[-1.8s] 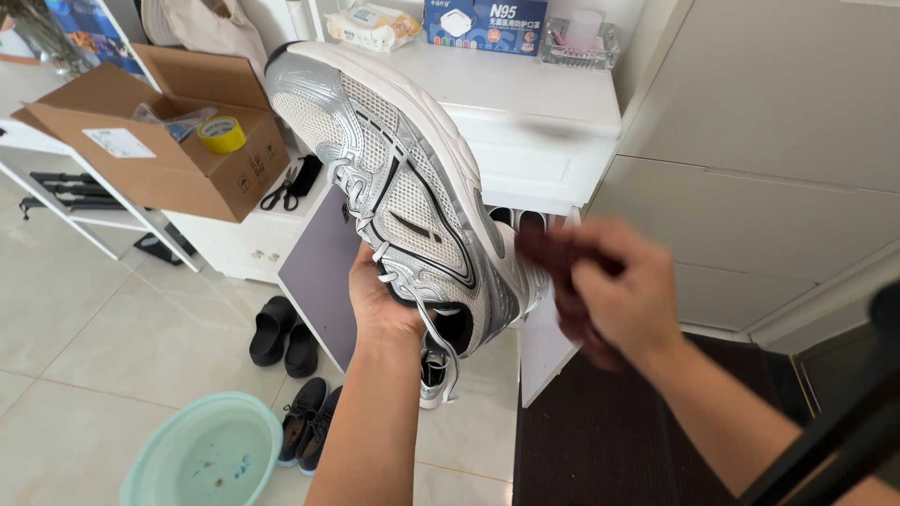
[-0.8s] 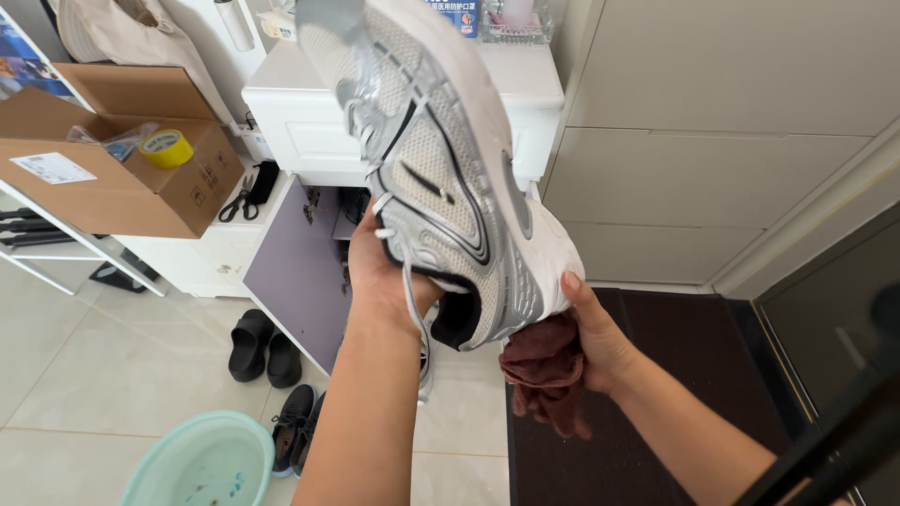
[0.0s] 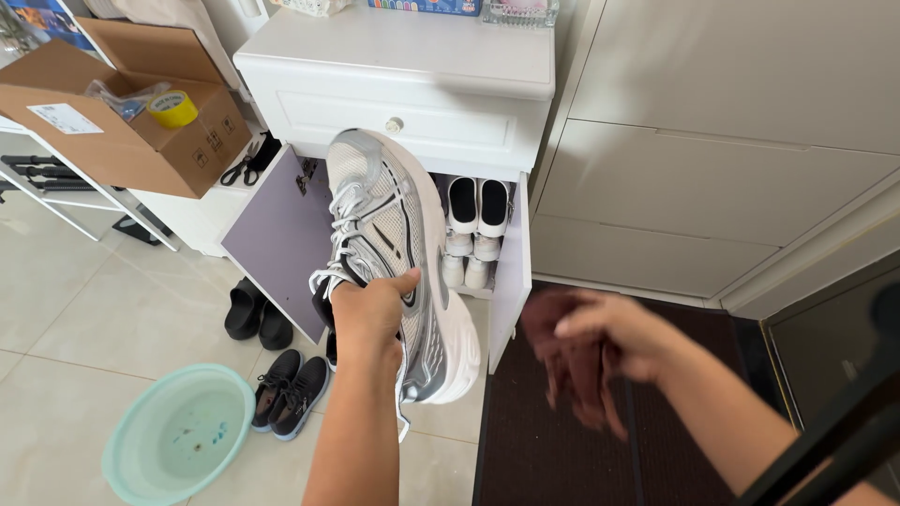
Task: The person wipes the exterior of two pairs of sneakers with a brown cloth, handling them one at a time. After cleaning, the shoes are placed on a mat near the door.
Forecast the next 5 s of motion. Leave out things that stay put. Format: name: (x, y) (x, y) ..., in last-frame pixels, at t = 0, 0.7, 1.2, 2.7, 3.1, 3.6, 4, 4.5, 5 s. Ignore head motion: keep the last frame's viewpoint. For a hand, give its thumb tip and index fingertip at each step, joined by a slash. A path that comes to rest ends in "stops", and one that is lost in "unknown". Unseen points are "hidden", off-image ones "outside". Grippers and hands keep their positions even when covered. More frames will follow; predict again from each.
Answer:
silver and white sneaker: (401, 260) (468, 275) (449, 216) (401, 229) (379, 212) (346, 170) (342, 190) (404, 231) (448, 179)
brown cloth: (570, 354) (511, 263) (581, 221) (453, 223) (457, 387) (413, 403) (413, 262) (437, 410) (471, 374)
left hand: (413, 271)/(391, 282) (469, 309)/(445, 298) (434, 276)/(428, 259) (403, 279)/(387, 259) (373, 268)/(359, 251) (353, 221)/(336, 206) (324, 186)/(349, 181) (327, 189)/(358, 171) (412, 234)/(433, 232)
right hand: (561, 324)/(546, 310) (533, 269)/(521, 222) (601, 205)/(579, 161) (453, 256)/(467, 188) (465, 366)/(446, 322) (425, 389)/(416, 341) (432, 294)/(420, 239) (506, 321)/(432, 326) (566, 287)/(481, 250)

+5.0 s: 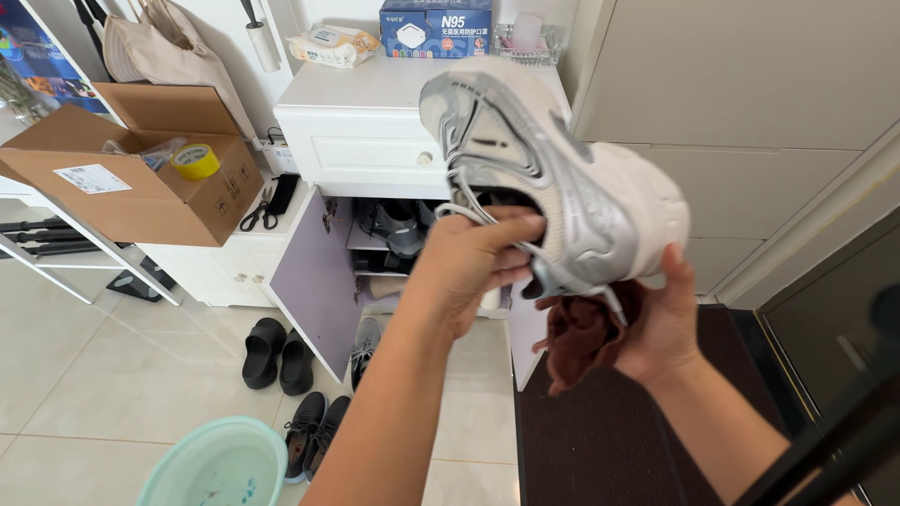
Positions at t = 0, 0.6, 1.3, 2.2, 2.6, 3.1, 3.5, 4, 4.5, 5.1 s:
silver and white sneaker: (555, 176) (571, 180) (531, 188) (524, 198) (535, 190) (517, 187) (493, 206) (465, 250) (503, 214) (479, 211)
brown cloth: (588, 335) (625, 315) (589, 330) (586, 325) (587, 324) (567, 318) (559, 323) (557, 213) (578, 328) (589, 275)
left hand: (535, 220)/(543, 220) (502, 277)/(498, 259) (526, 215)/(546, 209) (493, 302)/(508, 306) (470, 236)/(451, 272) (502, 229)/(486, 216) (505, 202)/(502, 212) (474, 206)/(486, 206) (440, 202)/(470, 190) (414, 209)/(450, 193)
right hand: (681, 242)/(566, 238) (709, 225)/(612, 222) (676, 236)/(577, 238) (661, 239)/(570, 243) (663, 237)/(569, 233) (637, 232)/(551, 241) (577, 263)/(521, 263) (554, 205)/(547, 167) (581, 308)/(570, 286) (602, 248)/(589, 214)

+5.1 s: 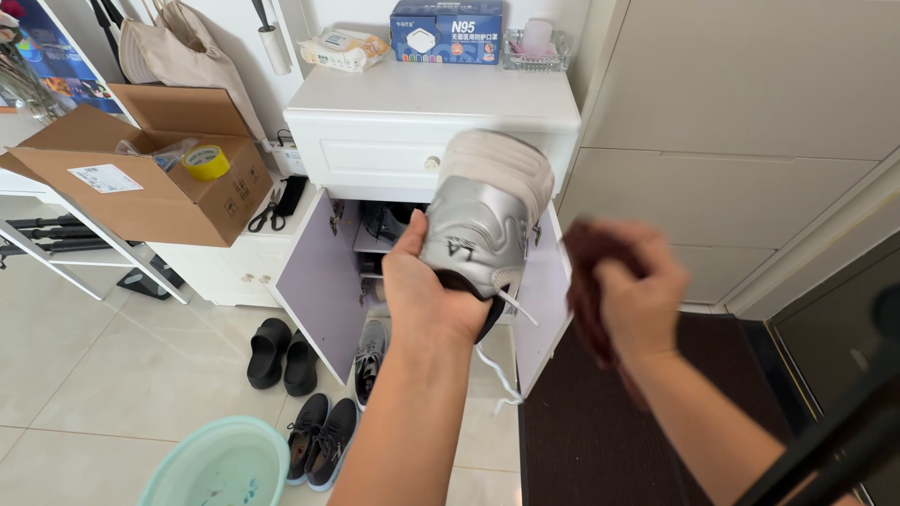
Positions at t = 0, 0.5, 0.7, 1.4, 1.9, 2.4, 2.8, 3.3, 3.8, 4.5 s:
silver and white sneaker: (482, 222) (450, 250) (453, 263) (447, 234) (456, 236) (466, 302) (418, 259) (432, 244) (450, 213) (415, 198)
brown cloth: (593, 288) (558, 343) (512, 254) (521, 271) (530, 232) (521, 216) (585, 304) (473, 240) (531, 99) (486, 293)
left hand: (417, 219)/(453, 203) (397, 240)/(434, 228) (407, 240)/(447, 222) (387, 255)/(419, 223) (407, 256)/(443, 222) (436, 262)/(464, 268) (465, 332)/(442, 345) (451, 336)/(444, 326) (444, 339)/(440, 327) (444, 307)/(434, 304)
right hand: (607, 261)/(594, 226) (559, 304)/(518, 275) (529, 249)/(506, 199) (540, 300)/(523, 255) (558, 275)/(538, 225) (560, 256)/(525, 203) (611, 274)/(581, 236) (495, 257)/(482, 210) (544, 73)/(521, 35) (504, 274)/(473, 245)

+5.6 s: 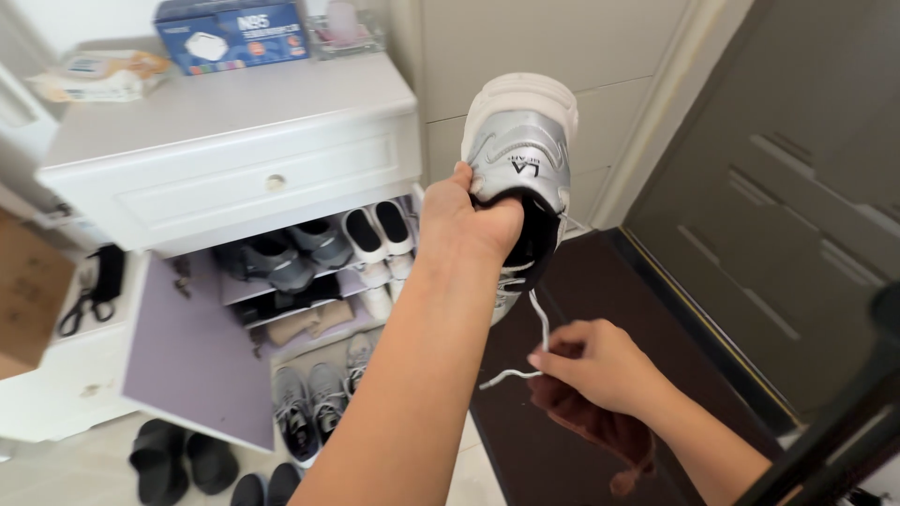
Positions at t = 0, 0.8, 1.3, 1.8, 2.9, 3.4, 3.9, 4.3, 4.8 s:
silver and white sneaker: (520, 176) (697, 182) (842, 217) outside outside outside outside outside outside
brown cloth: (591, 415) (802, 239) (809, 327) outside outside outside outside outside outside
left hand: (460, 168)/(477, 152) (678, 163)/(695, 161) (812, 192)/(828, 203) outside outside (832, 485)/(835, 488) outside outside outside
right hand: (535, 359)/(546, 363) (813, 198)/(797, 180) (809, 254)/(817, 267) outside outside outside outside outside outside

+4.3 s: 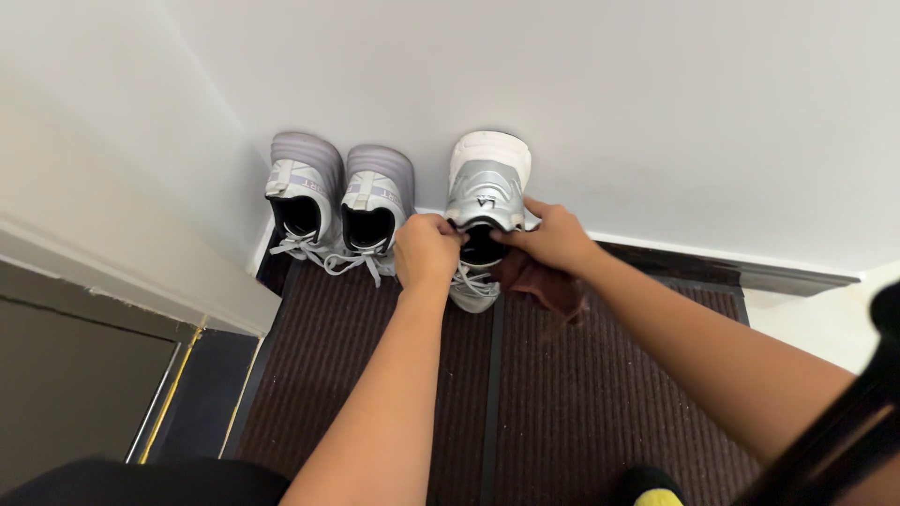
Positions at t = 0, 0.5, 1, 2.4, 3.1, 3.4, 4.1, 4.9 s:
silver and white sneaker: (485, 211) (484, 211) (476, 205) (429, 235) (576, 365) (576, 365) hidden hidden
brown cloth: (541, 285) (514, 293) (496, 297) (573, 278) hidden hidden hidden hidden
left hand: (464, 237)/(450, 237) (448, 238)/(433, 223) (443, 225)/(425, 218) (394, 264)/(400, 280) outside unknown
right hand: (507, 236)/(522, 207) (507, 241)/(518, 249) (486, 233)/(494, 250) (620, 225)/(593, 227) unknown

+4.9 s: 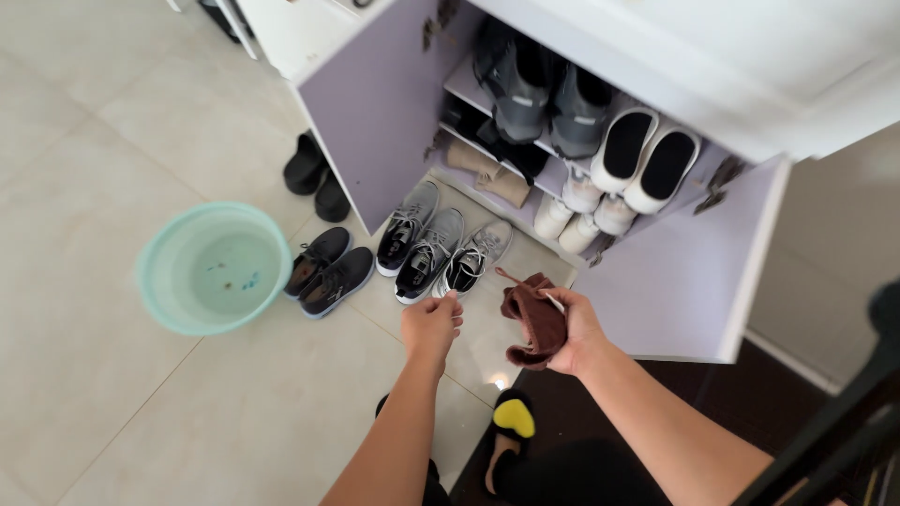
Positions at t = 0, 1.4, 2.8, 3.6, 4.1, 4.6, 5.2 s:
silver and white sneaker: (474, 260) (532, 272) (676, 154) (745, 300) (843, 356) outside outside
brown cloth: (534, 320) (605, 278) outside outside hidden hidden hidden
left hand: (455, 291)/(459, 308) (533, 252)/(524, 246) outside (821, 94)/(881, 111) unknown
right hand: (543, 289)/(529, 298) (617, 267)/(624, 260) outside outside unknown

